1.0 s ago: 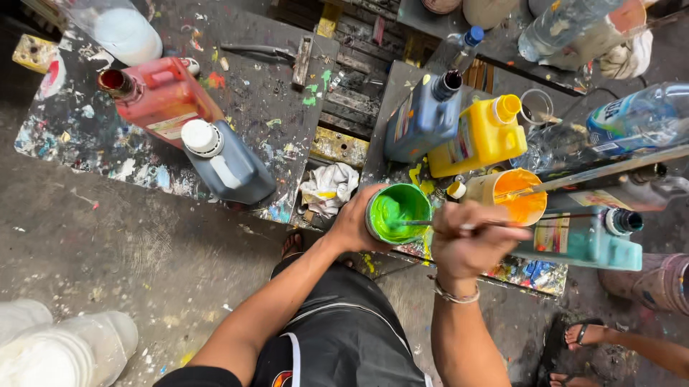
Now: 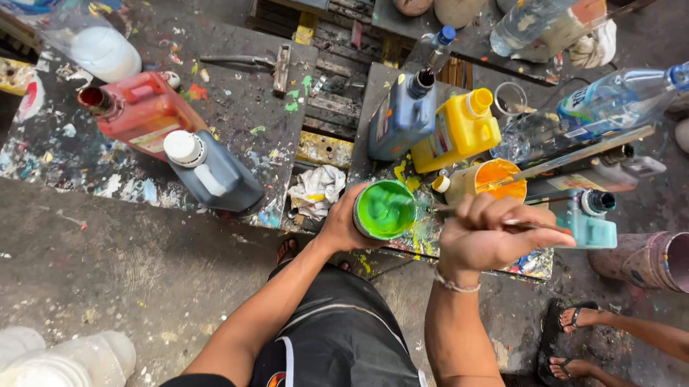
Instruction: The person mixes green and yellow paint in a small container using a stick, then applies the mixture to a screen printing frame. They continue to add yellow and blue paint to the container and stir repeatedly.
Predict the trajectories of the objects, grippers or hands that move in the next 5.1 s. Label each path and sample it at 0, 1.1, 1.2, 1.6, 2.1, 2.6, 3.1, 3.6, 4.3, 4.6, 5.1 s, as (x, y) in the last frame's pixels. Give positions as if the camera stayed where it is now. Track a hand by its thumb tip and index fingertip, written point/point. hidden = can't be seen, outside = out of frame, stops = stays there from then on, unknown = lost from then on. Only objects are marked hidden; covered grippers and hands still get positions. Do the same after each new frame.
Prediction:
thin stirring stick with orange tip: (474, 216) (440, 215) (429, 220) (463, 206) (463, 204) (468, 207) (459, 211) (444, 212) (436, 226) (444, 220) (443, 221)
right hand: (562, 248)/(510, 221) (487, 218)/(447, 210) (478, 218)/(430, 226) (544, 241)/(497, 211) (548, 233)/(499, 208) (551, 231)/(507, 211) (531, 227)/(485, 215) (498, 217)/(458, 212) (505, 227)/(463, 218) (510, 227)/(460, 217) (502, 239)/(455, 227)

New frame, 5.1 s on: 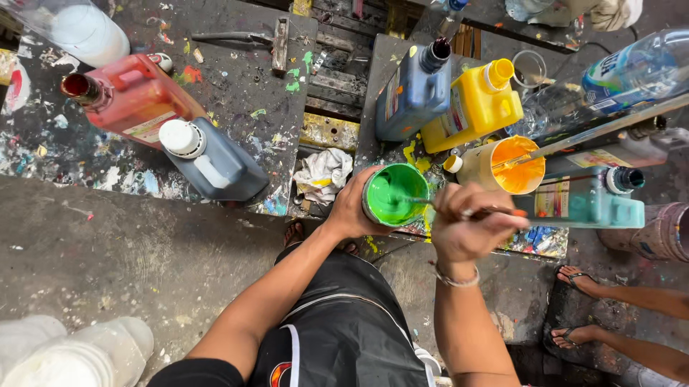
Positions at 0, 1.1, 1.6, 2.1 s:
thin stirring stick with orange tip: (461, 206) (424, 209) (441, 204) (453, 195)
right hand: (526, 224)/(474, 212) (469, 235)/(409, 234) (500, 220)/(444, 220) (518, 212)/(454, 205)

